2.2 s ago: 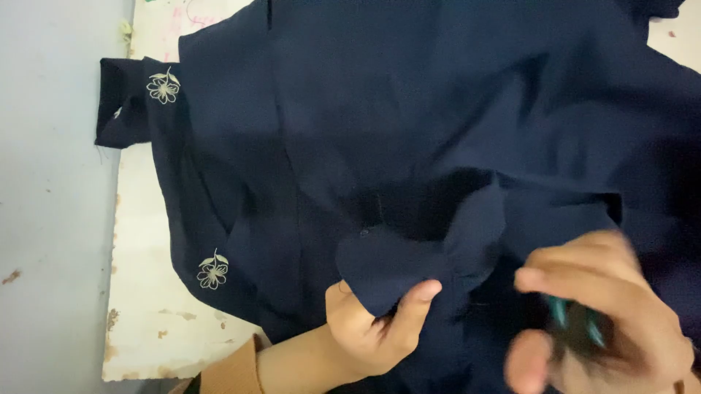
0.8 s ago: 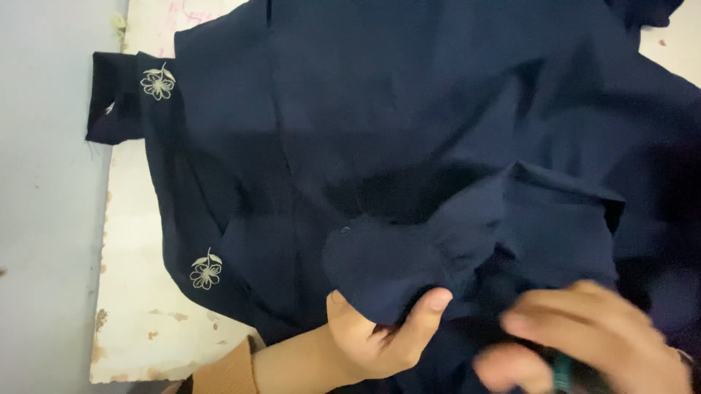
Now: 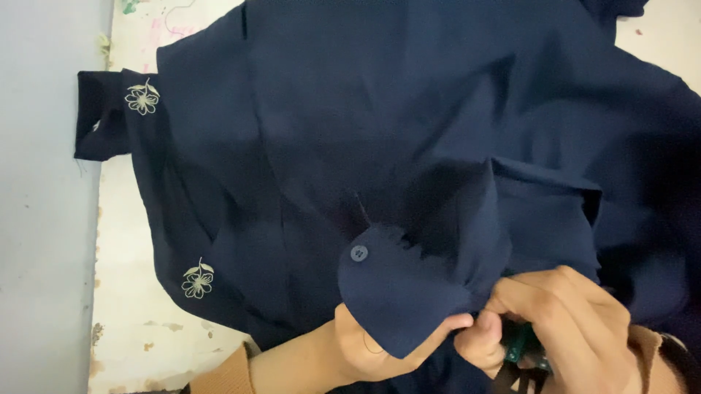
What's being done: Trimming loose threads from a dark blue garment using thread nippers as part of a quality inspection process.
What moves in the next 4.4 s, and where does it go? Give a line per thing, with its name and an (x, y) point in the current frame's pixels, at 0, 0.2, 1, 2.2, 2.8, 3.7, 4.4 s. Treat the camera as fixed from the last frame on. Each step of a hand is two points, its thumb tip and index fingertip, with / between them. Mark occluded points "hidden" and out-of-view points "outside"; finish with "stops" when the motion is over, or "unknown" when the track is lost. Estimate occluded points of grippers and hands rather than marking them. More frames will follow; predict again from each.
dark blue garment with embroidered flowers: (418, 173) (415, 173) (416, 178) (418, 173) (425, 176) (428, 178) (499, 238)
teal-handled thread nippers: (519, 348) (651, 328) hidden (574, 301) (522, 347) (606, 348) (583, 303)
left hand: (457, 316)/(459, 308) (446, 307)/(424, 290) (408, 278)/(382, 254) (437, 284)/(412, 272) (452, 293)/(430, 295) (431, 276)/(395, 287) (412, 362)/(396, 247)
right hand: (480, 301)/(488, 311) (556, 288)/(557, 295) (548, 325)/(572, 291) (547, 290)/(515, 290) (456, 342)/(483, 288) (537, 296)/(533, 295) (478, 282)/(484, 267)

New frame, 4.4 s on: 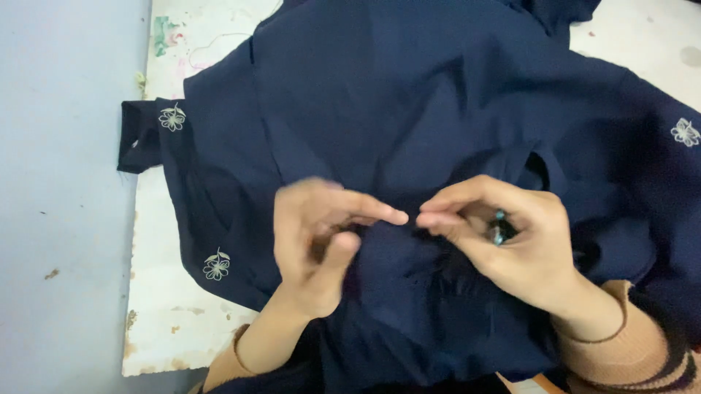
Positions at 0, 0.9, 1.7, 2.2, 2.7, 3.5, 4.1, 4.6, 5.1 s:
dark blue garment with embroidered flowers: (427, 180) (417, 168) (426, 174) (424, 170) (423, 171) (413, 165) (402, 163) (406, 162) (411, 159)
teal-handled thread nippers: (499, 228) (506, 249) (491, 283) (506, 213) (528, 246) (454, 295) (453, 310) (461, 288) (475, 250)
left hand: (360, 260)/(353, 192) (398, 227)/(400, 223) (403, 240)/(404, 235) (397, 237)/(397, 233) (396, 231)/(395, 228) (381, 220)/(381, 220) (392, 227)/(393, 222) (380, 218)/(380, 215) (394, 229)/(394, 222)
right hand: (424, 223)/(427, 210) (457, 227)/(460, 209) (448, 267)/(456, 241) (479, 223)/(478, 212) (496, 270)/(503, 224) (402, 277)/(401, 274) (412, 274)/(407, 261) (458, 246)/(443, 244) (431, 234)/(424, 213)

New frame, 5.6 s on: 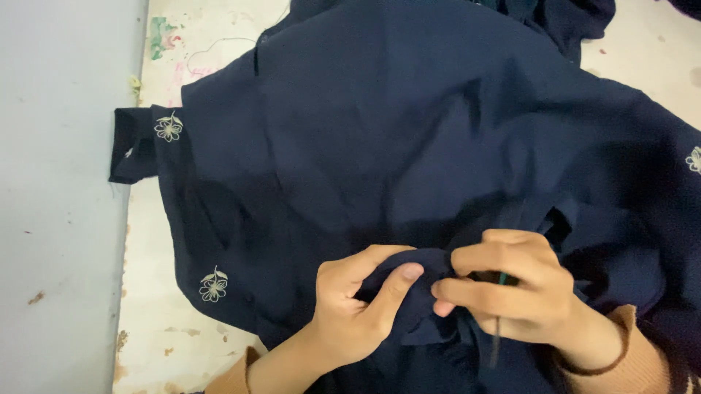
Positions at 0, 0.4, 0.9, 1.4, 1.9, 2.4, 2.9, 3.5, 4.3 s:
dark blue garment with embroidered flowers: (428, 196) (446, 202) (439, 197) (447, 185) (434, 194) (439, 193) (427, 192) stops
teal-handled thread nippers: (501, 295) (550, 262) (635, 261) (492, 294) (539, 293) (524, 327) (534, 278) (505, 275) (489, 277)
left hand: (416, 264)/(422, 259) (408, 267)/(414, 259) (402, 257)/(405, 250) (386, 239)/(388, 230) (439, 294)/(448, 280) (454, 317)/(425, 307) (447, 296)/(451, 283) (446, 296)/(447, 271) (447, 299)/(445, 271)
right hand: (445, 294)/(438, 288) (511, 218)/(503, 233) (683, 274)/(641, 265) (453, 302)/(476, 279) (471, 294)/(462, 297) (470, 301)/(463, 295) (500, 313)/(486, 244) (494, 288)/(514, 252) (474, 294)/(496, 252)

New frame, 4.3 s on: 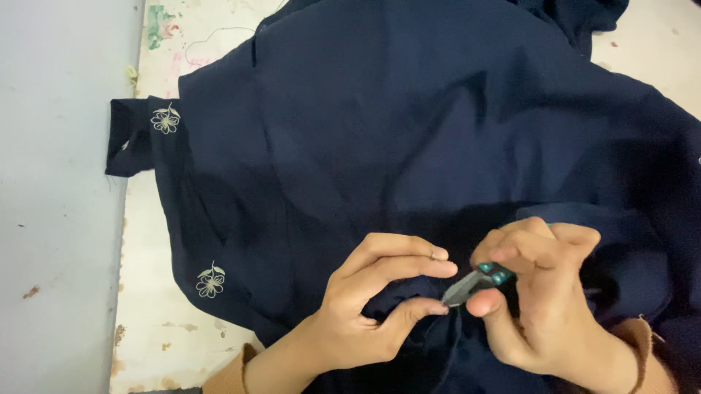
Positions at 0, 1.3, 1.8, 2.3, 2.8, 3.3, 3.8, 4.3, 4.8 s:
dark blue garment with embroidered flowers: (427, 190) (439, 187) (430, 187) (428, 186) (424, 181) (434, 185) (437, 186) (456, 218) (436, 205)
teal-handled thread nippers: (490, 275) (500, 336) (567, 362) (551, 291) (534, 298) (576, 347) (487, 328) (534, 339) (686, 286)
left hand: (446, 298)/(444, 269) (447, 308)/(412, 296) (446, 310)/(402, 296) (441, 315)/(412, 300) (420, 265)/(404, 248) (436, 282)/(444, 277) (437, 282)/(433, 275) (464, 330)/(433, 303) (451, 306)/(417, 294)
right hand: (474, 292)/(497, 249) (436, 314)/(433, 292) (481, 378)/(491, 316) (482, 305)/(476, 290) (465, 289)/(467, 282) (479, 344)/(488, 278) (429, 323)/(458, 292) (471, 303)/(452, 297) (598, 257)/(576, 243)

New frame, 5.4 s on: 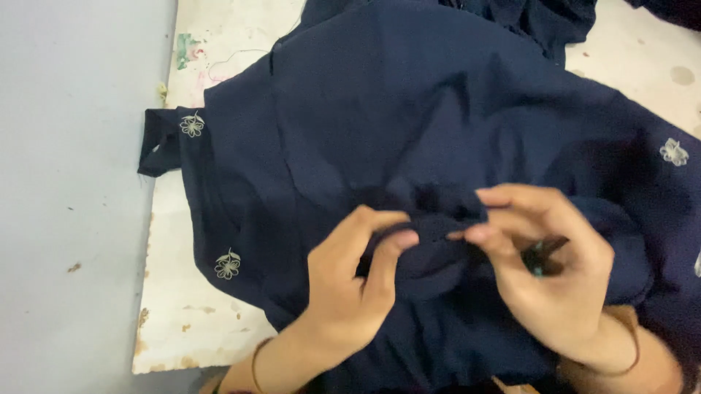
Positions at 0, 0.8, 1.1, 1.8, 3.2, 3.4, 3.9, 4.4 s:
dark blue garment with embroidered flowers: (439, 192) (451, 181) (445, 174) (437, 171) (436, 174) (439, 179) (432, 173) (430, 175)
teal-handled thread nippers: (539, 254) (581, 238) (554, 213) (535, 240) hidden (531, 328) (550, 241) (547, 251)
left hand: (406, 225)/(411, 224) (410, 228)/(415, 236) (407, 231)/(411, 247) (419, 239)/(422, 243) (427, 260)/(433, 241) (441, 256)/(444, 251) (413, 237)/(418, 233) (418, 240)/(425, 237)
right hand: (485, 217)/(487, 197) (558, 293)/(536, 215) (514, 235)/(501, 216) (479, 259)/(480, 245) (458, 265)/(467, 252) (477, 297)/(478, 280) (508, 270)/(499, 249) (510, 293)/(495, 230)

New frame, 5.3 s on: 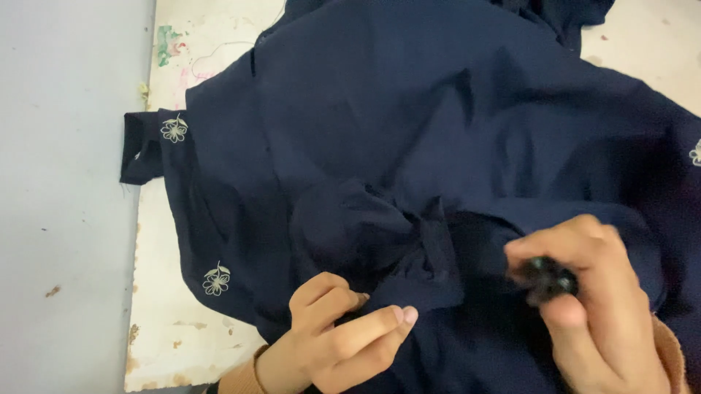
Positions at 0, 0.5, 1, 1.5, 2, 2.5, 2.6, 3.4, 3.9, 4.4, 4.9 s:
dark blue garment with embroidered flowers: (432, 194) (431, 193) (431, 202) (441, 200) (445, 201) (440, 200) (437, 191) (437, 180) (441, 187) stops
teal-handled thread nippers: (545, 279) (538, 262) (575, 262) (577, 264) (563, 254) (616, 280) (513, 249) (531, 253) (618, 206) (488, 253) (578, 261)
left hand: (407, 300)/(399, 326) (411, 299)/(399, 328) (360, 236)/(367, 206) (450, 337)/(407, 269) (403, 257)/(418, 242) (355, 248)/(312, 166) (353, 234)/(317, 176) (386, 225)/(407, 219) (389, 231)/(413, 248) (399, 232)/(406, 210) (386, 216)/(390, 255)
right hand: (545, 305)/(514, 251) (530, 264)/(498, 256) (514, 255)/(514, 257) (526, 251)/(507, 267) (521, 231)/(504, 245) (538, 228)/(547, 217) (458, 250)/(486, 219) (452, 266)/(486, 208) (573, 174)/(555, 193) (429, 264)/(451, 220) (510, 257)/(506, 278)

